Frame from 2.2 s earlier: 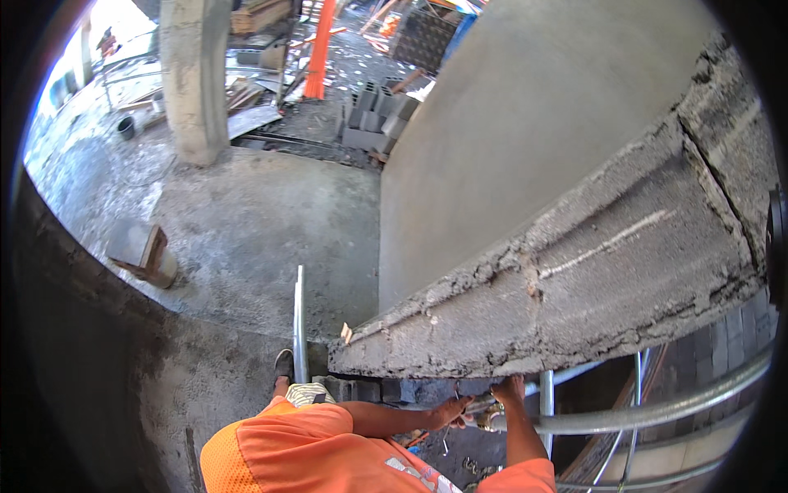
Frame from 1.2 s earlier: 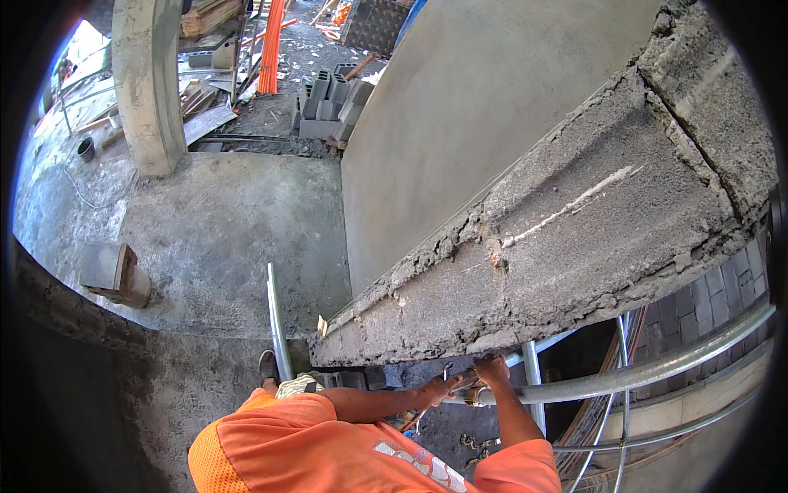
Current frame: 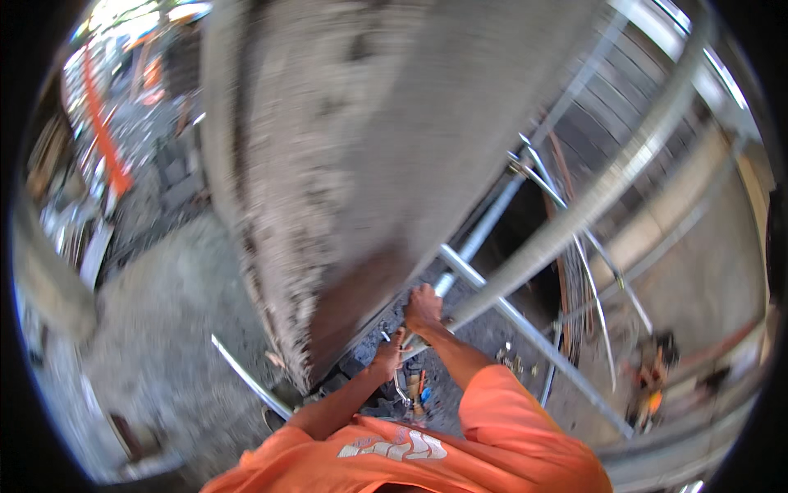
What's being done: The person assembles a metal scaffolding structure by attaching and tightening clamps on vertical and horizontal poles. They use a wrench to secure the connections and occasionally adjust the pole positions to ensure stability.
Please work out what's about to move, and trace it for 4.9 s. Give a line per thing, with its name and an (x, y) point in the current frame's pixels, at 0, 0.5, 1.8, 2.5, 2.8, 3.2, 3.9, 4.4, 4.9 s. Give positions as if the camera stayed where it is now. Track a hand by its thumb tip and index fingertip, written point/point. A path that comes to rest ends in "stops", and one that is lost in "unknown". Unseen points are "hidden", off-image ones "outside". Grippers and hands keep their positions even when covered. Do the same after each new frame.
silver ring wrench: (394, 364) (383, 362) (383, 366) (383, 365) (386, 372) (385, 372) (441, 345) (429, 271) (424, 272)
left hand: (402, 328)/(404, 337) (391, 326)/(395, 339) (390, 328)/(394, 336) (388, 330)/(393, 340) (393, 337)/(397, 333) (390, 334)/(395, 352) (407, 323)/(439, 326) (402, 334)/(387, 310) (404, 319)/(397, 301)
right hand: (411, 306)/(414, 299) (401, 301)/(404, 294) (401, 304)/(403, 299) (398, 308)/(403, 305) (402, 309)/(405, 304) (405, 306)/(408, 301) (451, 344)/(445, 340) (438, 250)/(440, 258) (431, 259)/(436, 263)

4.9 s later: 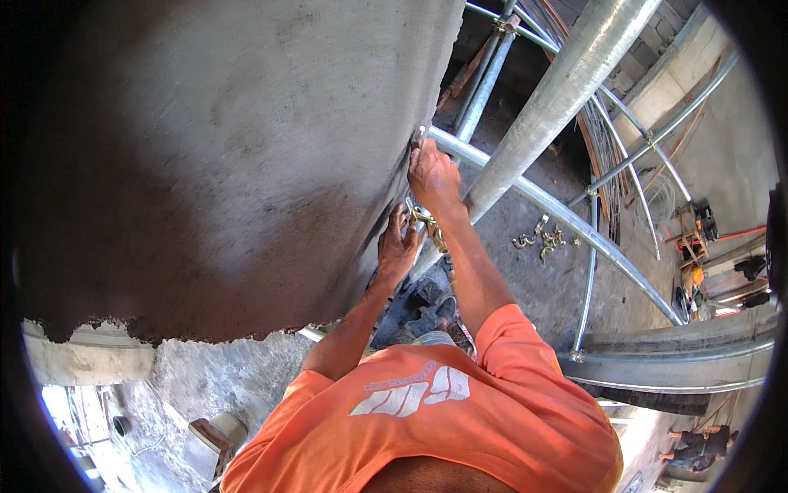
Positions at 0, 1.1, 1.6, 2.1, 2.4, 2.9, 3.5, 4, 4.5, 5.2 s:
silver ring wrench: (414, 170) (398, 240) (425, 176) (429, 181) (428, 179) (420, 179) (391, 260) (397, 212) (424, 162) (386, 254)
left hand: (412, 227)/(400, 207) (410, 252)/(395, 231) (400, 219)/(395, 211) (402, 225)/(395, 214) (403, 225)/(397, 210) (407, 223)/(403, 214) (411, 231)/(400, 207) (408, 232)/(399, 211) (398, 222)/(398, 210) (389, 246)/(387, 236)
right hand: (417, 154)/(425, 156) (363, 257)/(385, 253) (478, 127)/(442, 142) (452, 139)/(441, 143) (450, 134)/(445, 139) (430, 133)/(431, 144) (371, 320)/(375, 300) (373, 215)/(377, 212) (446, 111)/(434, 122) (349, 288)/(361, 263)

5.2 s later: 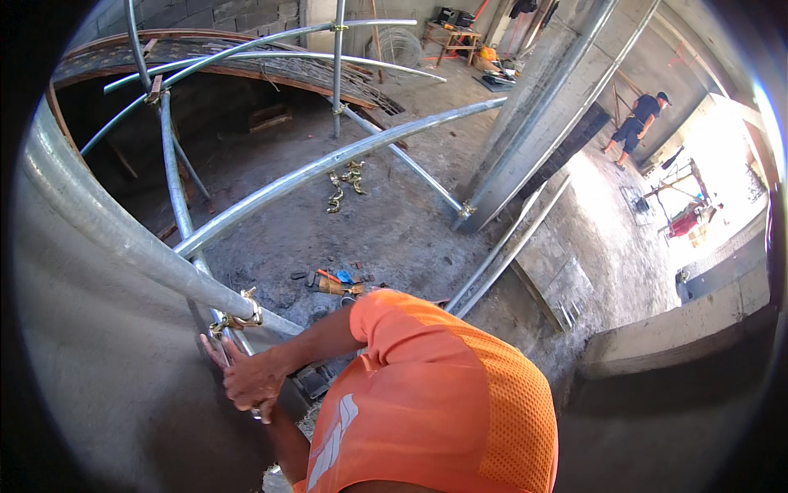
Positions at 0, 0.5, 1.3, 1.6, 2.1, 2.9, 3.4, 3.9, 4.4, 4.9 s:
silver ring wrench: (240, 373) (207, 365) (229, 373) (222, 372) (175, 306) (231, 374) (182, 342) (237, 373) (216, 373) (174, 293)
left hand: (240, 360)/(233, 354) (247, 345)/(239, 338) (233, 344)/(220, 337) (235, 342)/(220, 336) (233, 334)/(215, 333) (230, 340)/(213, 335) (239, 329)/(216, 328) (229, 337)/(207, 335) stops
right hand: (255, 420)/(239, 397) (205, 408)/(199, 387) (249, 424)/(234, 400) (239, 421)/(225, 398) (149, 300)/(162, 292) (251, 426)/(241, 402) (169, 361)/(171, 347) (277, 425)/(255, 405) (231, 413)/(220, 395) (145, 259)/(154, 261)

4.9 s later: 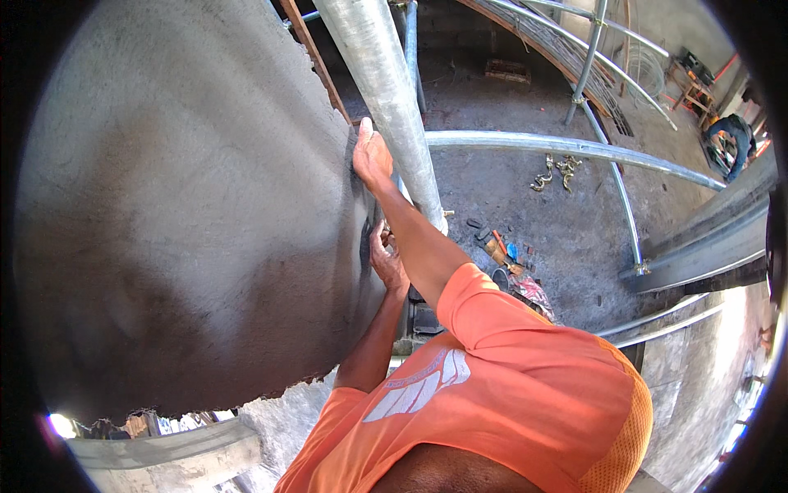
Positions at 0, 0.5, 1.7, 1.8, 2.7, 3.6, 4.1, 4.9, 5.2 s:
silver ring wrench: (373, 170) (376, 183) (374, 181) (374, 181) (394, 269) (380, 174) (381, 178) (385, 266) (382, 262)
left hand: (401, 236)/(384, 222) (404, 237)/(384, 223) (400, 235)/(382, 222) (401, 235)/(381, 221) (400, 233)/(384, 218) (395, 236)/(385, 223) (400, 235)/(388, 223) (398, 246)/(372, 236) (397, 236)/(373, 222)
right hand: (364, 126)/(367, 133) (366, 142)/(368, 134) (370, 143)/(371, 136) (371, 140)/(371, 135) (376, 322)/(387, 299) (373, 127)/(371, 142) (380, 124)/(384, 124) (365, 321)/(378, 294) (365, 320)/(373, 295)

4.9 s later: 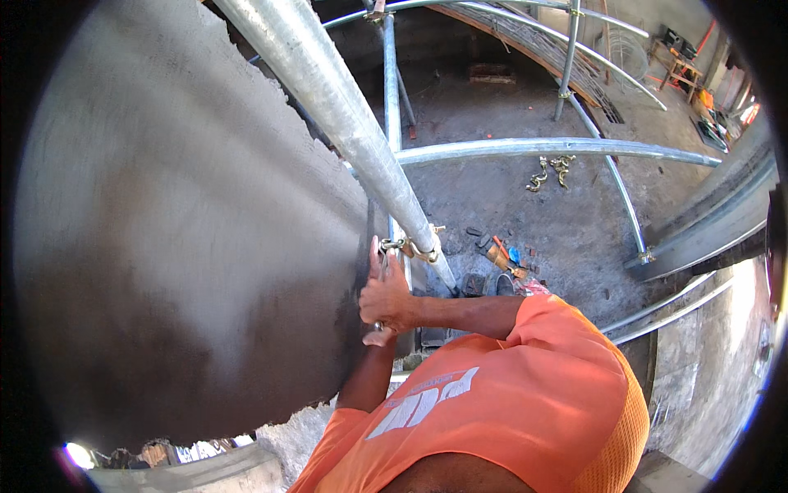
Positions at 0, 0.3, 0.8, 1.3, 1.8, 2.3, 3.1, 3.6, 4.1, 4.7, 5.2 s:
silver ring wrench: (382, 287) (378, 283) (371, 236) (364, 191) (374, 192) (362, 225) (370, 278) (349, 203) (363, 214) (384, 287) (362, 228)
left hand: (394, 266)/(368, 258) (392, 256)/(368, 244) (389, 268)/(367, 255) (388, 278)/(367, 266) (391, 273)/(371, 261) (397, 253)/(377, 239) (395, 254)/(371, 238) (404, 261)/(385, 254) (401, 258)/(383, 252) (393, 253)/(378, 241) (391, 254)/(372, 243)
right hand: (368, 343)/(378, 315) (367, 342)/(373, 316) (325, 172)/(339, 163) (360, 145)/(366, 158) (375, 144)/(377, 150) (336, 210)/(341, 219) (335, 312)/(359, 301) (325, 172)/(334, 177) (346, 176)/(346, 193) (361, 328)/(385, 325) (332, 201)/(344, 219)

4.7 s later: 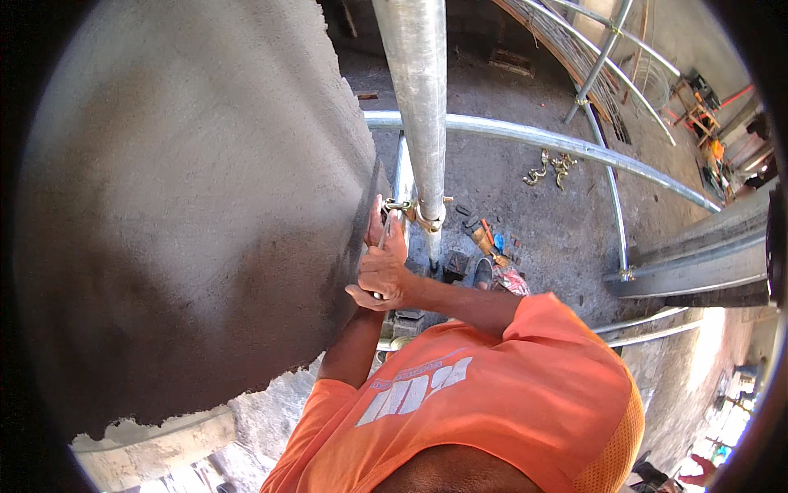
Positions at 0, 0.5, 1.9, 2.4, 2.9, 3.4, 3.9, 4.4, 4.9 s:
silver ring wrench: (382, 249) (373, 182) (381, 236) (370, 225) (370, 148) (386, 149) (387, 148) (386, 227) (369, 232)
right hand: (350, 289)/(377, 290) (348, 146)/(355, 169) (350, 250)/(371, 262) (331, 222)/(352, 230) (370, 91)/(378, 89) (385, 99)/(383, 115) (384, 100)/(372, 117) (351, 230)/(369, 246) (325, 227)/(342, 239)

